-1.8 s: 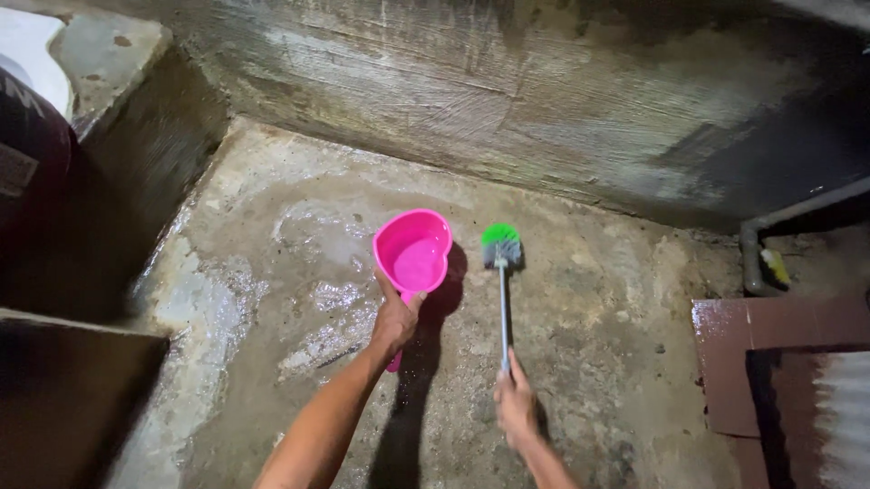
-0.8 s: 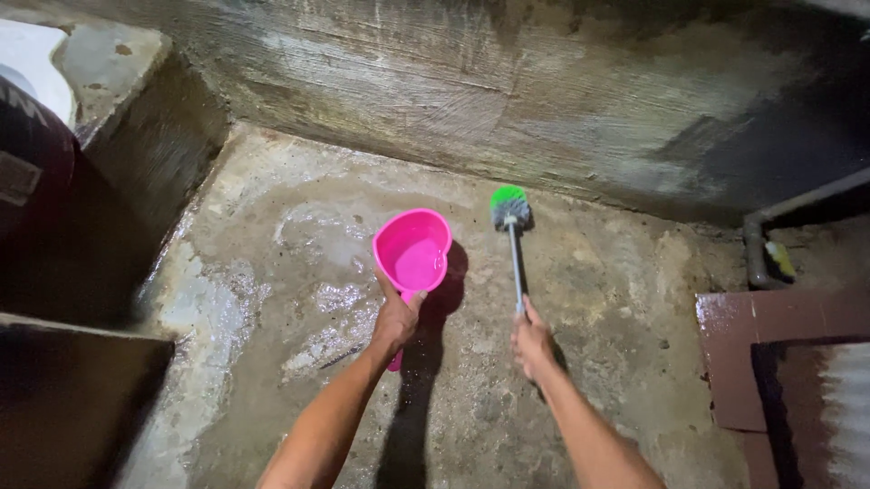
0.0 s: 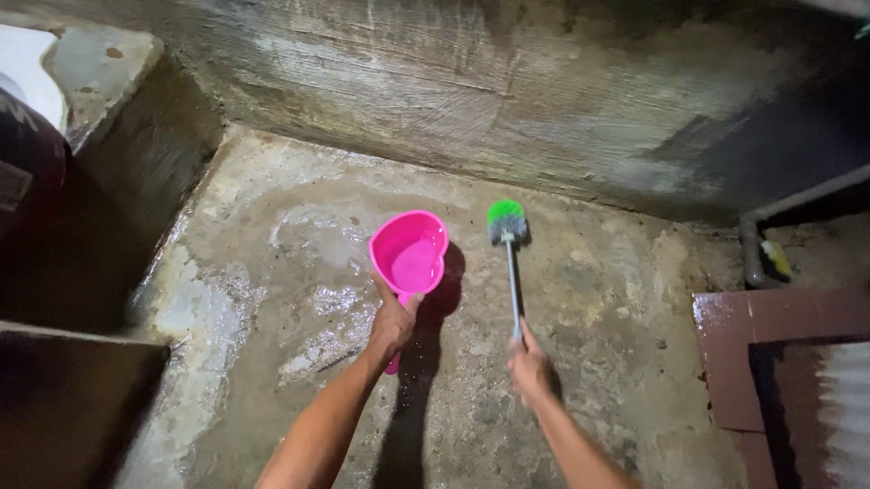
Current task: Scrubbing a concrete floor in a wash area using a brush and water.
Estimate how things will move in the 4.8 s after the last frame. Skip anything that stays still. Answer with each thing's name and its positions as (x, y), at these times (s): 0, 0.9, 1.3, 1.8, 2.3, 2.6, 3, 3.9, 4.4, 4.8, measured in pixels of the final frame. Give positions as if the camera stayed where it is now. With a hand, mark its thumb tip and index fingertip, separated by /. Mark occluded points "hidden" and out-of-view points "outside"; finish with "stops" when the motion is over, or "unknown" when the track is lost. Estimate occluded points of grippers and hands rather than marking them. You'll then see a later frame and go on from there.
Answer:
green and grey long-handled scrub brush: (511, 259) (508, 284) (509, 264) (508, 245) (501, 252) (495, 262) (500, 238) (496, 288) (502, 253) (508, 265)
left hand: (387, 270)/(411, 287) (419, 289)/(369, 269) (421, 288)/(369, 270) (429, 292)/(381, 271) (425, 293)/(373, 270) (422, 292)/(371, 270) (431, 290)/(380, 266) (422, 295)/(370, 270) stops
right hand: (518, 338)/(525, 318) (514, 370)/(525, 350) (517, 345)/(525, 326) (513, 317)/(520, 302) (507, 328)/(516, 308) (506, 343)/(514, 323) (506, 310)/(513, 294) (506, 377)/(516, 357) (515, 329)/(520, 315) (516, 343)/(523, 325)

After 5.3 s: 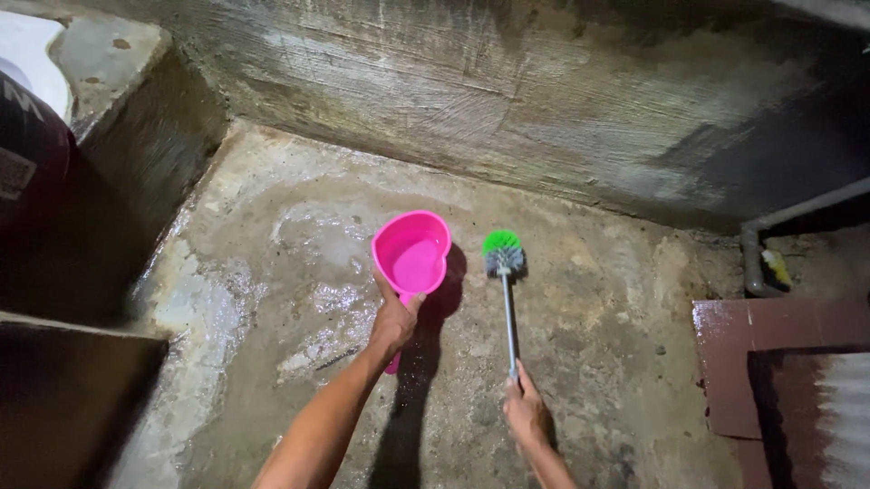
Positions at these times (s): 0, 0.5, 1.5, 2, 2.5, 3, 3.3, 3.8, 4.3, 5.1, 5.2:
green and grey long-handled scrub brush: (506, 289) (502, 282) (511, 242) (509, 268) (507, 288) (513, 278) (518, 261) (514, 284) (513, 284) (496, 259) (496, 239)
left hand: (417, 287)/(369, 268) (417, 290)/(367, 268) (430, 298)/(386, 277) (418, 292)/(369, 269) (382, 269)/(402, 285) (401, 275)/(370, 271) (385, 269)/(400, 285) (383, 269)/(398, 286) (377, 269)/(407, 283) (411, 283)/(367, 270) (428, 293)/(377, 271)
right hand: (511, 381)/(523, 361) (510, 373)/(520, 353) (516, 316)/(524, 303) (517, 347)/(527, 333) (512, 380)/(522, 360) (519, 366)/(529, 347) (525, 341)/(532, 323) (519, 374)/(530, 355) (517, 372)/(525, 356) (501, 338)/(510, 324) (503, 316)/(507, 301)

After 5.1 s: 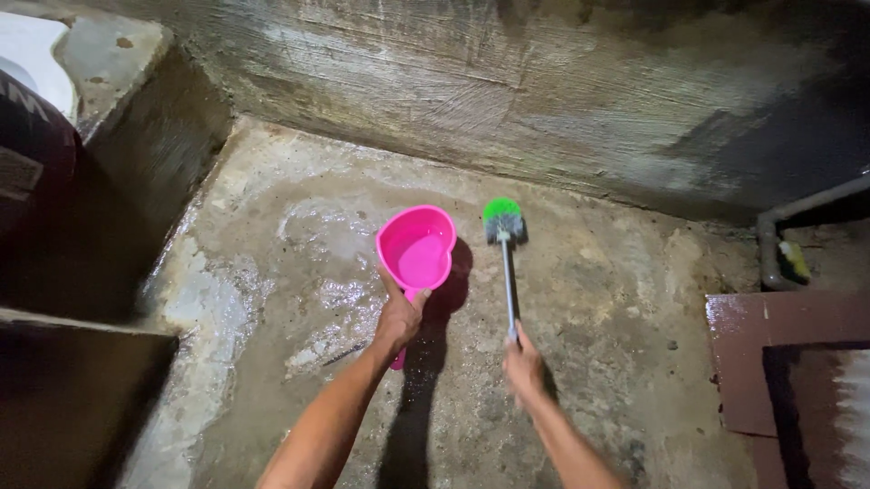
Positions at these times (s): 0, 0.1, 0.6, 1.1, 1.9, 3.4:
pink heart-shaped water dipper: (416, 251) (416, 249) (415, 250) (415, 250) (413, 253) (436, 260)
green and grey long-handled scrub brush: (506, 255) (506, 235) (489, 244) (484, 276) (491, 258) (524, 248)
left hand: (420, 279)/(376, 266) (437, 290)/(387, 268) (425, 289)/(374, 263) (424, 290)/(373, 265) (434, 291)/(381, 268) (455, 295)/(405, 277)
right hand: (511, 335)/(520, 321) (512, 313)/(517, 298) (491, 319)/(499, 304) (492, 369)/(503, 348) (499, 341)/(503, 324) (546, 338)/(542, 310)

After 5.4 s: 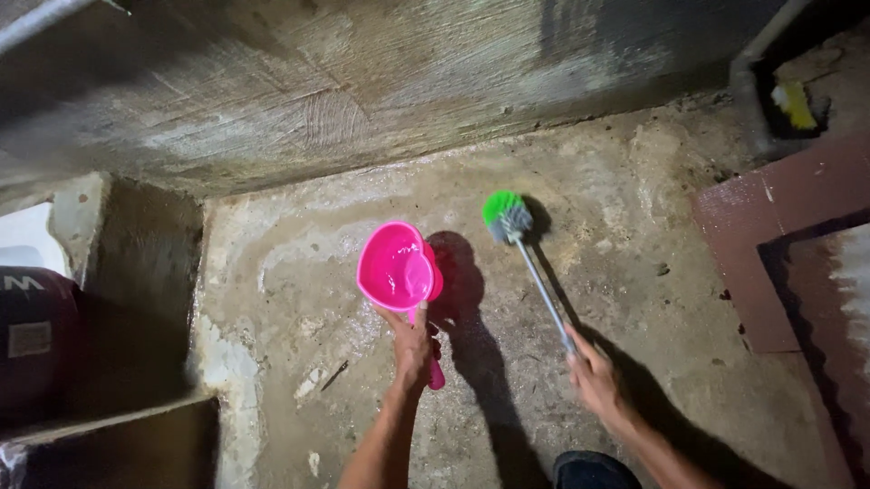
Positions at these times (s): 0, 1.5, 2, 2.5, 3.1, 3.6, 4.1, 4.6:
green and grey long-handled scrub brush: (526, 255) (535, 232) (538, 245) (540, 224) (541, 225) (524, 205) (537, 192) (554, 215)
left hand: (409, 302)/(385, 302) (413, 338)/(396, 316) (418, 312)/(379, 311) (425, 299)/(367, 296) (425, 298)/(371, 294) (424, 299)/(368, 297) (431, 300)/(374, 300) (432, 301)/(381, 298)
right hand: (571, 355)/(568, 325) (573, 332)/(572, 305) (578, 346)/(577, 318) (580, 324)/(577, 295) (577, 319)/(576, 294) (565, 296)/(563, 272) (574, 287)/(574, 265) (591, 313)/(591, 288)

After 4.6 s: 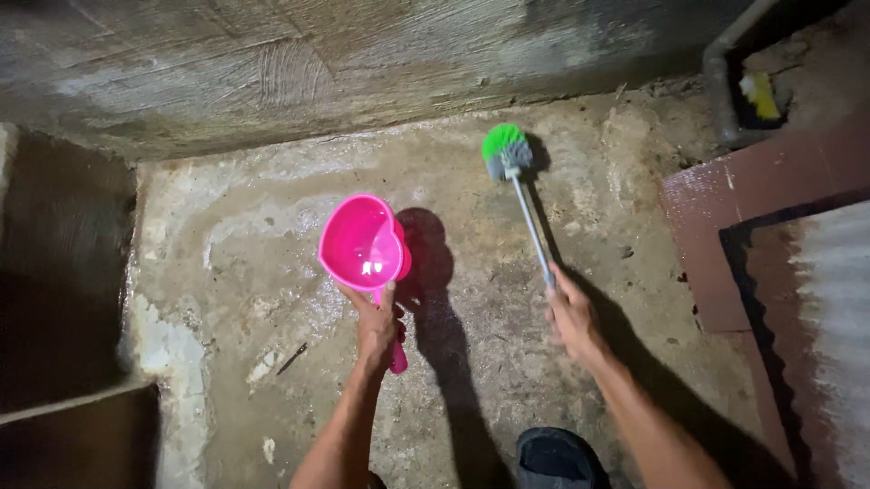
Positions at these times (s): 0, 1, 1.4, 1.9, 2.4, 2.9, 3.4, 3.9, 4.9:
pink heart-shaped water dipper: (364, 247) (365, 245) (369, 244) (367, 240) (388, 223) (383, 200) (366, 243) stops
green and grey long-handled scrub brush: (521, 193) (525, 232) (518, 174) (519, 188) (520, 203) (517, 216) (512, 232) (514, 245) (483, 182)
left hand: (393, 280)/(338, 276) (395, 277)/(336, 273) (387, 277)/(347, 273) (381, 284)/(357, 271) (401, 258)/(365, 227) (400, 241)/(374, 214) (385, 285)/(358, 269) (384, 273)/(327, 262) (398, 275)/(336, 270)
right hand: (553, 293)/(554, 268) (560, 331)/(560, 305) (555, 271)/(556, 244) (556, 287)/(556, 262) (556, 300)/(557, 275) (554, 319)/(553, 287) (551, 328)/(546, 302) (555, 343)/(548, 315) (525, 276)/(523, 252)

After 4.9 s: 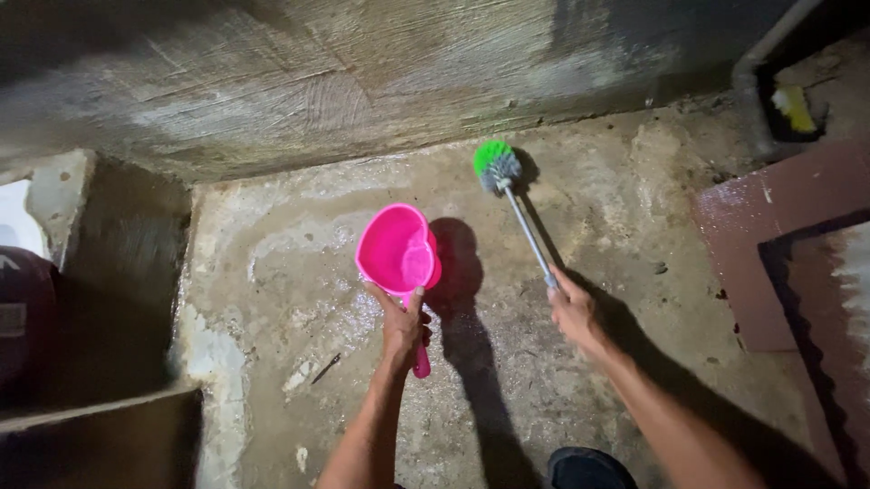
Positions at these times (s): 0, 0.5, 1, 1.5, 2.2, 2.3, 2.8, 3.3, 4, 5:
green and grey long-handled scrub brush: (514, 202) (504, 209) (507, 234) (510, 242) (507, 226) (504, 202) (508, 239) (521, 236) (510, 225) (494, 254)
left hand: (430, 289)/(372, 283) (428, 287)/(367, 281) (421, 284)/(362, 280) (416, 278)/(362, 273) (421, 280)/(364, 275) (421, 284)/(365, 278) (419, 289)/(361, 284) (429, 284)/(367, 278) (406, 282)/(377, 279) (410, 281)/(377, 275)
right hand: (555, 295)/(553, 271) (547, 298)/(546, 273) (549, 325)/(545, 299) (546, 333)/(544, 307) (541, 317)/(543, 295) (534, 290)/(537, 269) (545, 333)/(545, 307) (549, 333)/(552, 311) (534, 319)/(537, 296) (525, 350)/(527, 326)

